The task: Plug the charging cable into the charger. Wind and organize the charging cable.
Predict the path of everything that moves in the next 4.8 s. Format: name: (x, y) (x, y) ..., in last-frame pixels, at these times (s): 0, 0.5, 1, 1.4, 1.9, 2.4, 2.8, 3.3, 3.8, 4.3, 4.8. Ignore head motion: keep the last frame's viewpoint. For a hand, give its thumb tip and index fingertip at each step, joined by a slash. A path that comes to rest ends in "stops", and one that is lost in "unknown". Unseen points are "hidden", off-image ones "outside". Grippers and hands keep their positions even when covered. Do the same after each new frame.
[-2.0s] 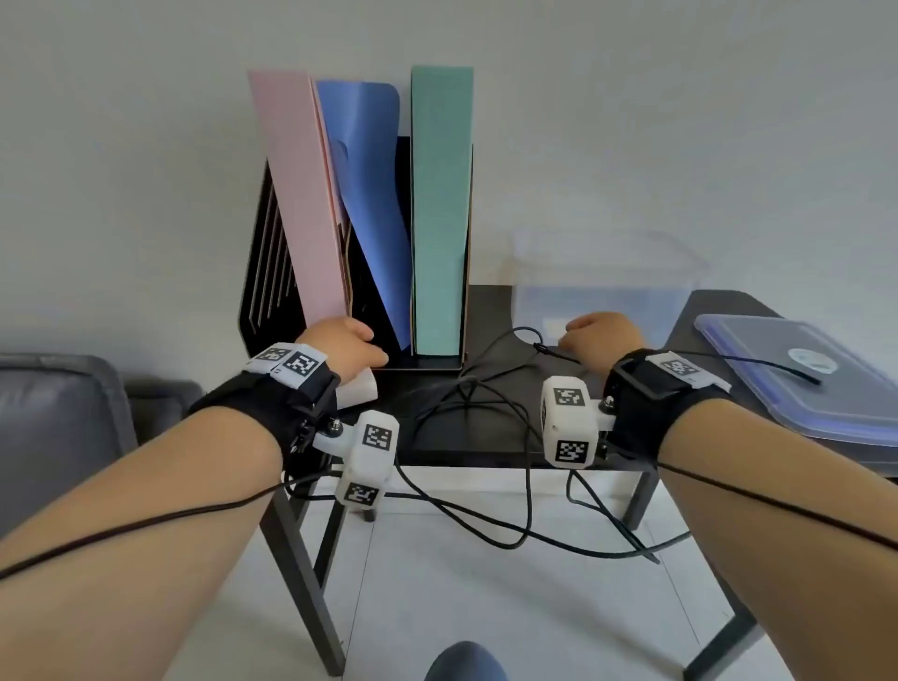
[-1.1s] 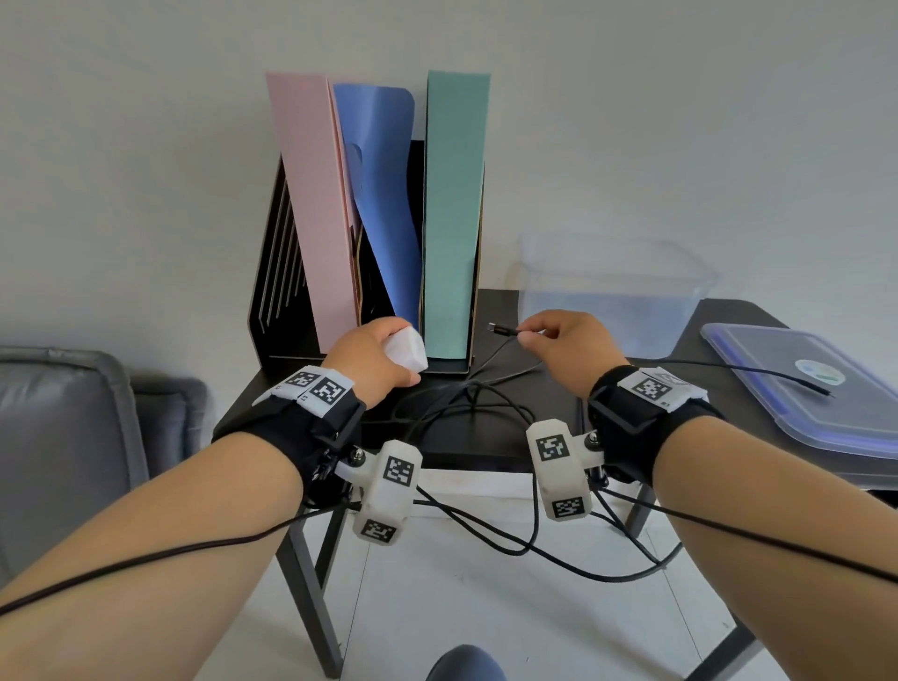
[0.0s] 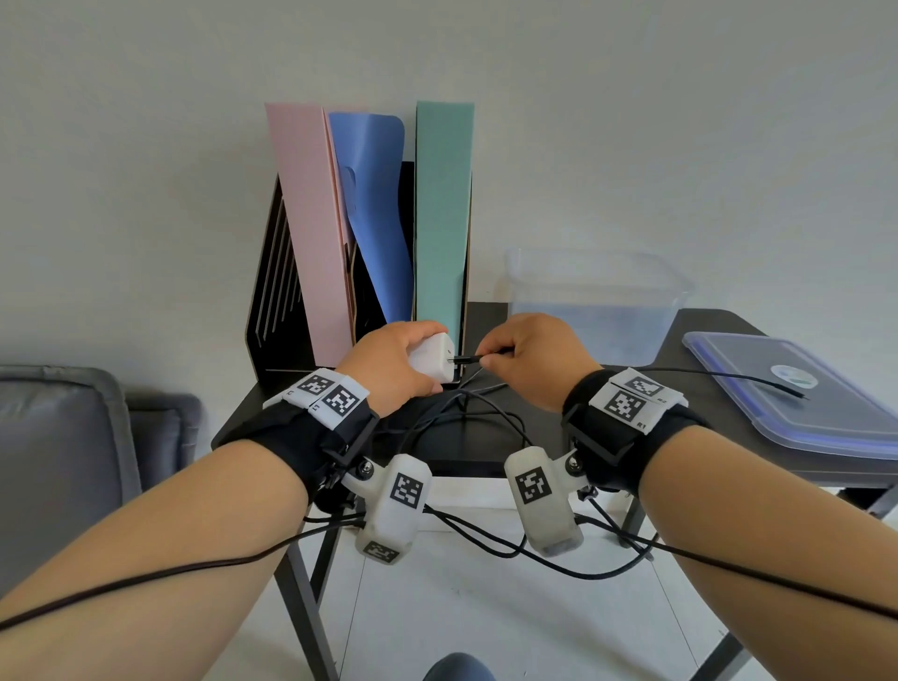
white charger: (434, 358) (444, 352) (482, 336) (543, 277) (539, 232) (446, 255) (460, 256) (544, 331) (533, 288) (521, 287) (510, 285)
black charging cable: (466, 400) (473, 399) (493, 409) (560, 416) (593, 397) (563, 407) (566, 406) (569, 403) (552, 395) (527, 386) (510, 390)
left hand: (437, 388)/(443, 327) (450, 381)/(460, 320) (469, 349)/(506, 298) (548, 344)/(567, 352) (547, 278)/(577, 287) (492, 309)/(493, 306) (512, 311)/(491, 303) (568, 376)/(532, 293) (500, 327)/(519, 292) (512, 325)/(526, 355) (515, 342)/(523, 340)
right hand: (485, 350)/(475, 355) (495, 349)/(483, 354) (511, 350)/(521, 383) (570, 326)/(542, 346) (574, 423)/(570, 425) (609, 407)/(624, 409) (605, 397)/(604, 391) (544, 347)/(571, 333) (562, 356)/(569, 357) (518, 332)/(533, 337) (529, 323)/(514, 326)

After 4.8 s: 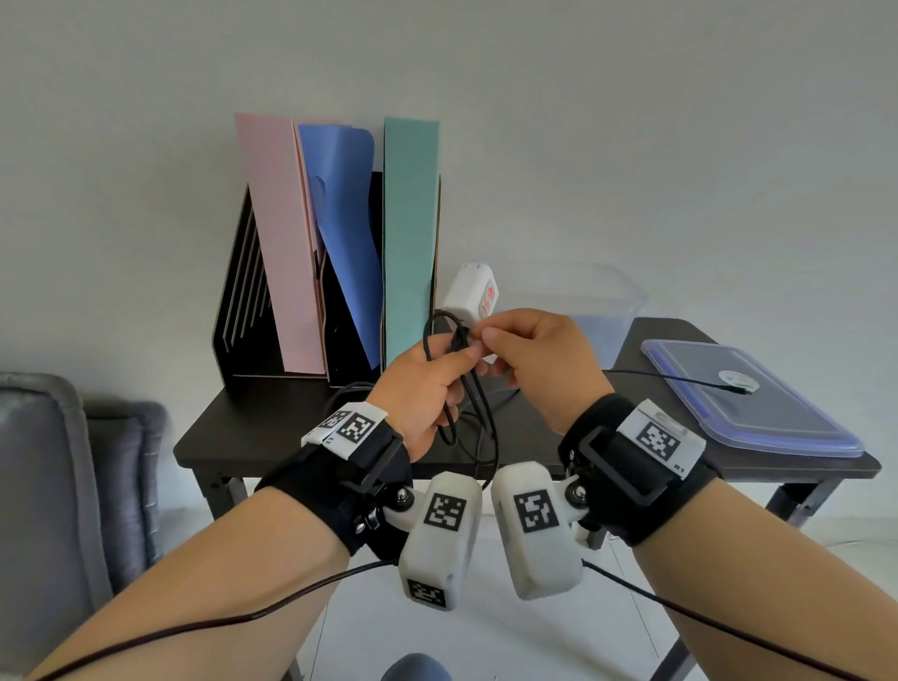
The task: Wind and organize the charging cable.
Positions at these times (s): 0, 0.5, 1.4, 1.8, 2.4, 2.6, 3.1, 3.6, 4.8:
white charger: (470, 293) (451, 266) (316, 187) (280, 192) (320, 297) (357, 311) (356, 320) (367, 328) (312, 333)
black charging cable: (469, 393) (442, 363) (395, 336) (376, 343) (378, 411) (363, 403) (367, 418) (361, 423) (339, 391)
left hand: (476, 348)/(482, 346) (440, 309)/(440, 330) (344, 228)/(360, 259) (318, 224)/(323, 251) (370, 340)/(337, 360) (409, 393)/(384, 372) (379, 391)/(387, 372) (385, 398)/(392, 384) (361, 391)/(358, 374)
right hand: (488, 330)/(473, 332) (432, 388)/(449, 389) (460, 410)/(475, 414) (443, 452)/(456, 462) (410, 347)/(417, 357) (370, 355)/(380, 359) (397, 370)/(394, 375) (378, 367)/(392, 369) (414, 381)/(422, 378)

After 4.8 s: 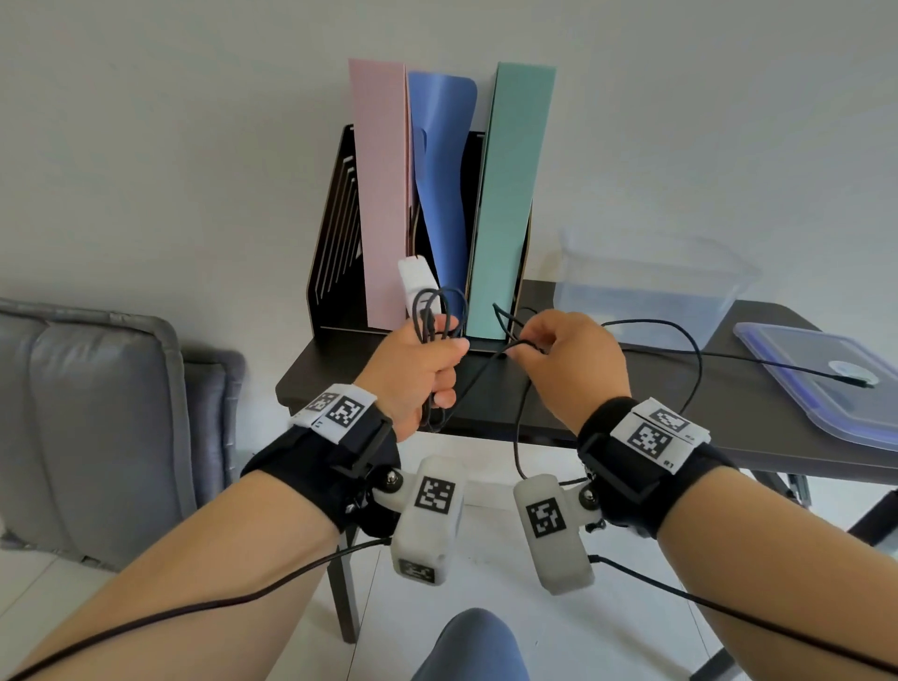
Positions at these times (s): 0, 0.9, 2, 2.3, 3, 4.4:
white charger: (418, 284) (466, 290) (404, 258) (393, 260) (380, 287) (471, 332)
black charging cable: (438, 344) (456, 340) (430, 329) (425, 330) (418, 334) (467, 364)
left hand: (461, 345)/(460, 327) (462, 333)/(475, 367) (430, 300)/(454, 314) (422, 299)/(451, 296) (441, 319)/(446, 311) (491, 368)/(480, 388)
right hand: (511, 340)/(518, 338) (519, 364)/(530, 360) (506, 364)/(510, 343) (491, 370)/(503, 387) (465, 419)/(473, 420) (497, 343)/(500, 363)

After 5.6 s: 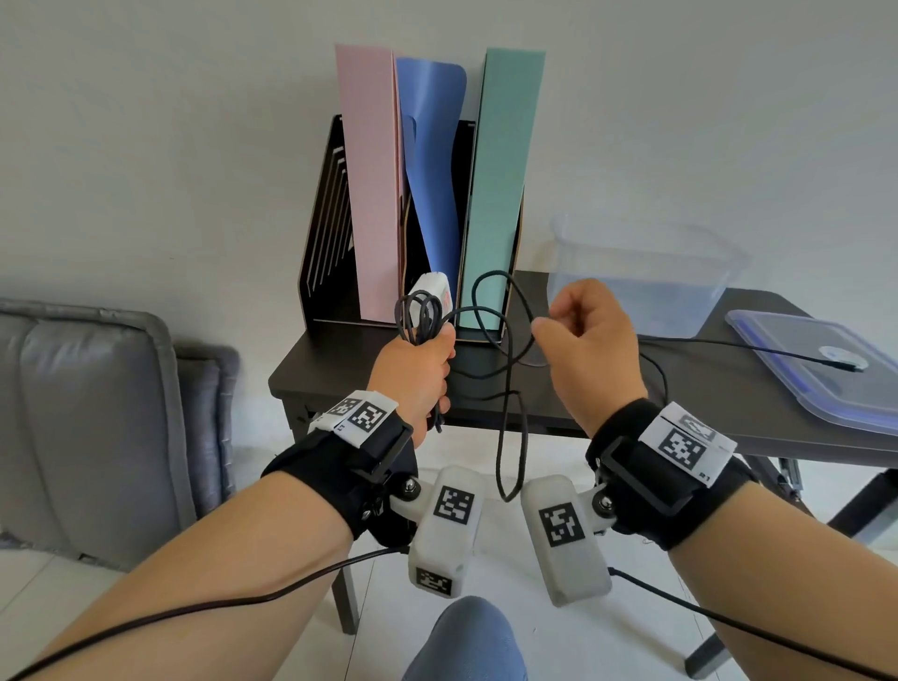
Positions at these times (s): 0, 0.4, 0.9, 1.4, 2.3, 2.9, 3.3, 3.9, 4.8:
white charger: (431, 296) (460, 293) (458, 306) (385, 260) (323, 227) (383, 289) (466, 321) (453, 323) (367, 319)
black charging cable: (435, 334) (447, 341) (451, 350) (407, 314) (383, 291) (408, 328) (466, 358) (456, 362) (395, 344)
left hand: (450, 326)/(452, 354) (467, 333)/(465, 363) (489, 366)/(484, 363) (430, 300)/(431, 312) (396, 259)/(402, 274) (436, 323)/(431, 339) (506, 387)/(487, 384) (478, 363)/(466, 380) (410, 326)/(410, 348)
right hand: (541, 320)/(548, 315) (515, 330)/(520, 329) (483, 333)/(478, 365) (499, 376)/(521, 396) (510, 411)/(519, 426) (516, 352)/(521, 362) (491, 357)/(504, 362) (560, 325)/(542, 310) (562, 363)/(572, 363)

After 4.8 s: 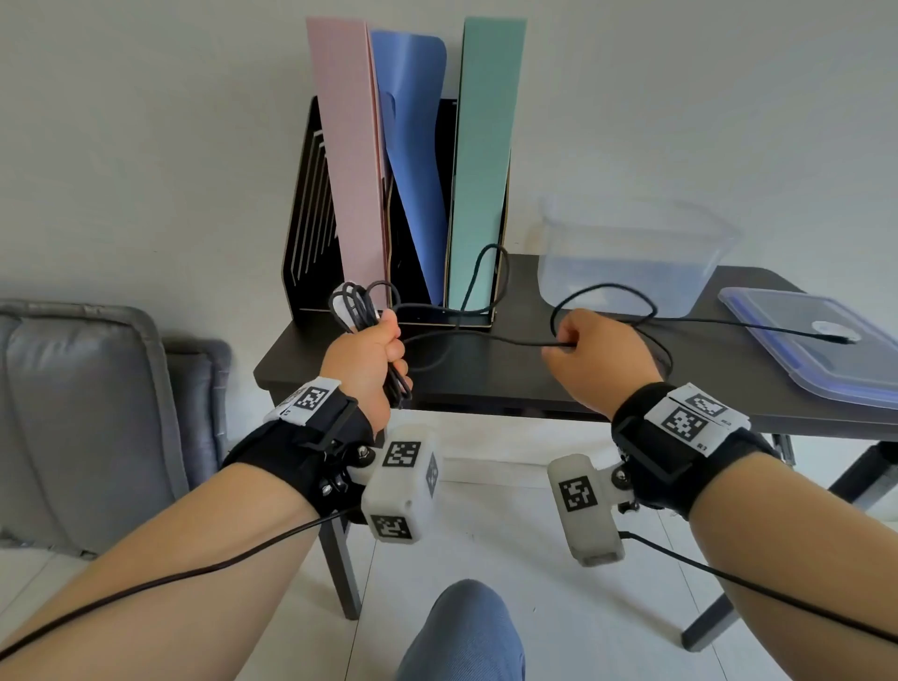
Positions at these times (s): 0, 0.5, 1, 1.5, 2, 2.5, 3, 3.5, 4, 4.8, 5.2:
white charger: (349, 305) (406, 313) (434, 319) (449, 295) (460, 267) (444, 223) (470, 227) (411, 292) (412, 308) (399, 304) (399, 289)
black charging cable: (379, 330) (420, 342) (423, 342) (454, 330) (471, 301) (471, 278) (490, 281) (458, 292) (452, 315) (430, 310) (449, 320)
left hand: (394, 311)/(394, 334) (441, 333)/(441, 358) (444, 334)/(444, 358) (495, 338)/(496, 342) (507, 305)/(499, 329) (478, 237)/(494, 265) (508, 235)/(519, 272) (492, 297)/(483, 304) (484, 338)/(479, 343) (452, 322)/(460, 304) (472, 331)/(485, 339)
right hand: (550, 345)/(561, 344) (527, 296)/(519, 275) (525, 307)/(520, 302) (502, 301)/(512, 331) (516, 321)/(496, 310) (599, 328)/(589, 335) (531, 316)/(521, 349) (506, 336)/(491, 329) (489, 350)/(484, 363) (510, 360)/(505, 370) (482, 351)/(476, 359)

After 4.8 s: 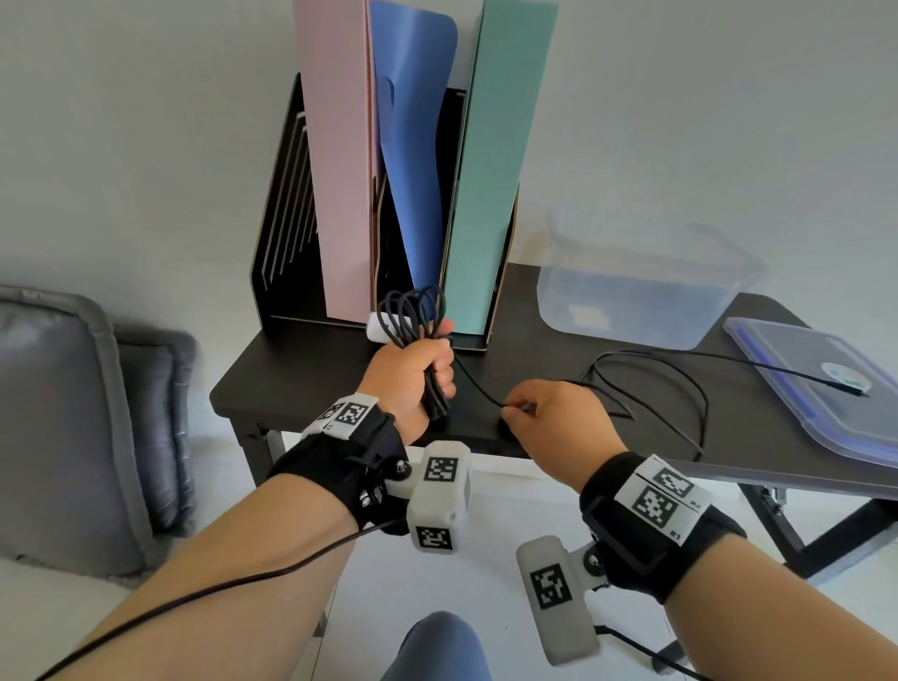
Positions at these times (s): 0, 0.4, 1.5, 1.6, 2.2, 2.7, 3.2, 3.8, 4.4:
white charger: (386, 326) (386, 311) (384, 332) (383, 332) (380, 329) (351, 342) (358, 326) (400, 330) (427, 313)
black charging cable: (421, 334) (442, 348) (436, 346) (438, 347) (441, 334) (412, 339) (434, 331) (467, 332) (487, 333)
left hand: (445, 350)/(456, 330) (467, 363)/(483, 377) (464, 357)/(472, 350) (469, 358)/(476, 351) (474, 337)/(474, 346) (427, 319)/(440, 338) (462, 340)/(469, 321) (487, 327)/(503, 328) (521, 325)/(523, 346)
right hand: (509, 399)/(501, 408) (477, 385)/(469, 392) (494, 330)/(479, 331) (488, 331)/(473, 322) (498, 355)/(459, 315) (486, 363)/(447, 333) (506, 367)/(467, 345) (517, 344)/(510, 328) (522, 347)/(528, 317)

